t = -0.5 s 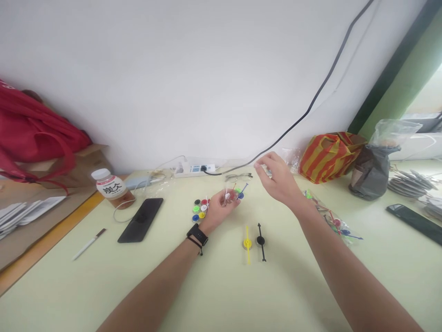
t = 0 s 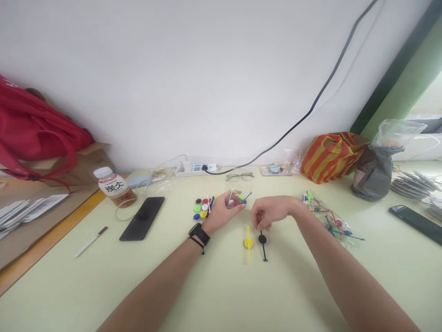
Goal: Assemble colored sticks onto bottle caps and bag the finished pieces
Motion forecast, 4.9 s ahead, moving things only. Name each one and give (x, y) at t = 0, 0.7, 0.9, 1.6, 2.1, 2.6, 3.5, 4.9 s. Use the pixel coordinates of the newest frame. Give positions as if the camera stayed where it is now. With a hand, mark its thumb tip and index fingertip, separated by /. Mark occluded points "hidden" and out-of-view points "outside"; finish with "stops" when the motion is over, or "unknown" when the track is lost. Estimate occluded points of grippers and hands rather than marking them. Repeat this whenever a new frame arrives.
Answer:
black cap-and-stick spinner: (262, 239) (252, 176) (247, 174) (236, 194) (239, 198) stops
yellow cap-and-stick spinner: (249, 243) (249, 243) (249, 243) (249, 243) (249, 243) (249, 243) (249, 243) (256, 174)
left hand: (245, 206)/(243, 197) (246, 208)/(244, 204) (246, 207)/(245, 197) (246, 206)/(242, 205) (246, 207)/(237, 208) (248, 205)/(243, 209) (247, 206)/(242, 200) (250, 208)/(243, 205)
right hand: (261, 233)/(259, 233) (258, 165)/(260, 165) (258, 167)/(257, 169) (246, 184)/(244, 185) (245, 182)/(246, 193) (238, 192)/(249, 205) (253, 194)/(250, 199) (257, 178)/(257, 182)

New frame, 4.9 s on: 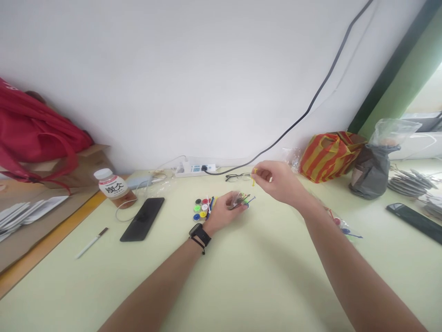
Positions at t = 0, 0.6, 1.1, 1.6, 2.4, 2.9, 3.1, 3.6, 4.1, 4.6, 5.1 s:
yellow cap-and-stick spinner: (256, 173) (245, 196) (247, 198) (247, 198) (250, 198) (248, 200) (248, 200) (252, 203) (249, 200) (247, 203) (248, 198)
left hand: (249, 207)/(243, 204) (248, 207)/(244, 202) (249, 208)/(245, 203) (247, 206)/(245, 198) (249, 208)/(246, 200) (251, 208)/(245, 205) (249, 208)/(246, 204) (246, 200)/(245, 187) (242, 189)/(244, 188) (245, 187)/(248, 186) (241, 181)/(246, 179)
right hand: (256, 177)/(256, 182) (256, 187)/(253, 192) (257, 189)/(255, 194) (248, 180)/(262, 193) (260, 190)/(251, 193) (262, 194)/(258, 200) (259, 193)/(256, 199) (255, 188)/(250, 192) (256, 189)/(253, 194) (250, 197)/(251, 202) (245, 191)/(241, 185)

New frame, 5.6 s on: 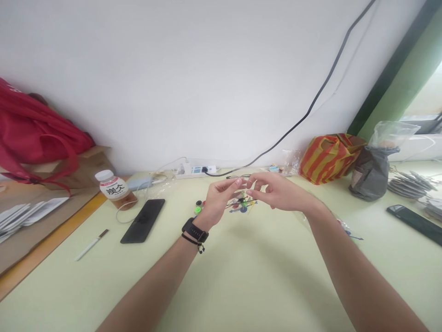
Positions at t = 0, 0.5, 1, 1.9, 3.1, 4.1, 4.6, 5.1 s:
green cap-and-stick spinner: (242, 202) (241, 200) (240, 199) (239, 205) (237, 203) (235, 198) (236, 200) (233, 201)
yellow cap-and-stick spinner: (249, 202) (246, 199) (245, 195) (245, 202) (243, 199) (240, 196) (241, 196) (239, 199)
clear plastic bag of spinners: (241, 200) (239, 198) (237, 194) (236, 199) (234, 199) (232, 195) (233, 196) (230, 198)
left hand: (242, 182)/(247, 181) (239, 179)/(243, 179) (231, 175)/(234, 174) (223, 182)/(224, 180) (223, 183)/(222, 180) (221, 183)/(223, 182) stops
right hand: (249, 193)/(250, 192) (250, 192)/(248, 186) (247, 181)/(247, 179) (251, 181)/(247, 178) (246, 183)/(245, 180) (247, 182)/(246, 180) (242, 181)/(242, 180) (241, 184)/(241, 183)

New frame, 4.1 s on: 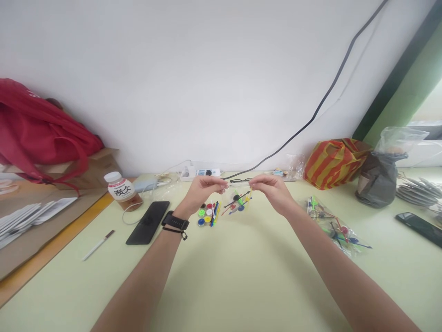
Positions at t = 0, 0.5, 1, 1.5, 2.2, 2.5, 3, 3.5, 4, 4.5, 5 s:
green cap-and-stick spinner: (240, 201) (242, 203) (238, 205) (242, 206) (239, 203) (238, 201) (245, 215) (238, 216) hidden hidden hidden
black cap-and-stick spinner: (236, 197) (237, 198) (233, 199) (237, 200) (234, 198) (233, 195) (241, 208) (233, 209) hidden hidden hidden
yellow cap-and-stick spinner: (245, 199) (246, 200) (244, 202) (249, 202) (245, 201) (245, 199) (252, 211) (245, 217) hidden hidden hidden
clear plastic bag of spinners: (238, 198) (239, 199) (236, 201) (240, 203) (236, 201) (237, 199) (245, 214) (237, 216) (284, 172) (300, 181) (308, 188)
clear plastic bag of spinners: (347, 237) (347, 237) (347, 237) (347, 237) (347, 237) (347, 237) (347, 237) (347, 237) (347, 237) (347, 237) (357, 238)
left hand: (227, 187)/(228, 186) (231, 185)/(229, 187) (230, 185)/(230, 188) (231, 193)/(232, 187) (227, 187)/(231, 185) (231, 187)/(231, 184) (240, 195)/(237, 199) (231, 194)/(225, 200) (220, 182)/(220, 188) (219, 188)/(217, 191) (217, 190)/(215, 193)
right hand: (252, 186)/(251, 184) (247, 185)/(247, 184) (246, 188)/(246, 187) (247, 185)/(248, 185) (249, 188)/(245, 186) (250, 189)/(245, 185) (242, 196)/(245, 204) (247, 202)/(249, 206) (291, 172)/(293, 177) (292, 198)/(292, 199) (292, 194)/(292, 192)

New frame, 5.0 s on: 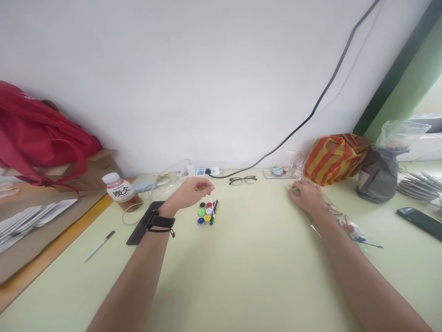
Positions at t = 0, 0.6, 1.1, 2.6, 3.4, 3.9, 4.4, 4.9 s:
clear plastic bag of spinners: (307, 185) (316, 190) stops
clear plastic bag of spinners: (356, 235) (364, 243) stops
white cap: (209, 211) (226, 214) (239, 216) (238, 218) (237, 224) (244, 237) (242, 228) (237, 225)
red cap: (209, 205) (210, 204) (239, 209) stops
green cap: (202, 212) (218, 211) (229, 210) (224, 208) stops
black cap: (202, 205) (220, 206) (234, 207) (225, 212) stops
blue cap: (201, 220) (202, 220) (233, 224) (220, 217) stops
yellow cap: (207, 218) (209, 219) (246, 225) hidden hidden (225, 222) hidden hidden
white stick: (213, 212) (213, 212) (213, 212) (213, 212) (251, 214) (259, 201) (237, 230) (239, 227)
blue stick: (214, 212) (215, 212) (250, 228) hidden (272, 219) stops
yellow stick: (218, 212) (218, 212) hidden hidden hidden (266, 217) stops
left hand: (215, 189)/(214, 192) (218, 213)/(212, 206) (242, 217)/(244, 209) (231, 229)/(242, 221) (238, 227)/(241, 224) (248, 241)/(248, 235) (248, 232)/(248, 226) (242, 228)/(236, 225)
right hand: (292, 192)/(292, 190) (275, 188)/(272, 187) (242, 213)/(236, 203) (253, 222)/(247, 223) (257, 219)/(257, 221) (266, 203)/(266, 208) (249, 226)/(247, 230) (244, 228)/(242, 222)

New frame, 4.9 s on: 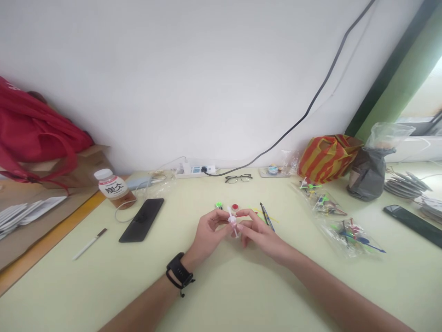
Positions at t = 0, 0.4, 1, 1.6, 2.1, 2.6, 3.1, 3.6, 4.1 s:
white cap: (232, 221) (237, 226) (240, 228) (237, 222) (237, 222) (239, 221) (238, 221) (240, 222) hidden
white stick: (233, 223) (238, 226) (238, 235) (239, 228) (237, 226) (239, 230) (239, 228) (239, 229) (281, 202)
left hand: (237, 225)/(231, 222) (240, 230)/(236, 226) (242, 230)/(244, 227) (236, 224)/(238, 218) (236, 224)/(236, 218) (237, 225)/(238, 220) (237, 226)/(237, 219) (239, 231)/(237, 221) (228, 218)/(229, 213)
right hand: (239, 224)/(237, 219) (244, 218)/(242, 216) (245, 217)/(243, 216) (247, 222)/(243, 202) (250, 215)/(259, 232) (241, 227)/(238, 221) (244, 220)/(255, 232) (239, 222)/(246, 237) (274, 198)/(278, 205)

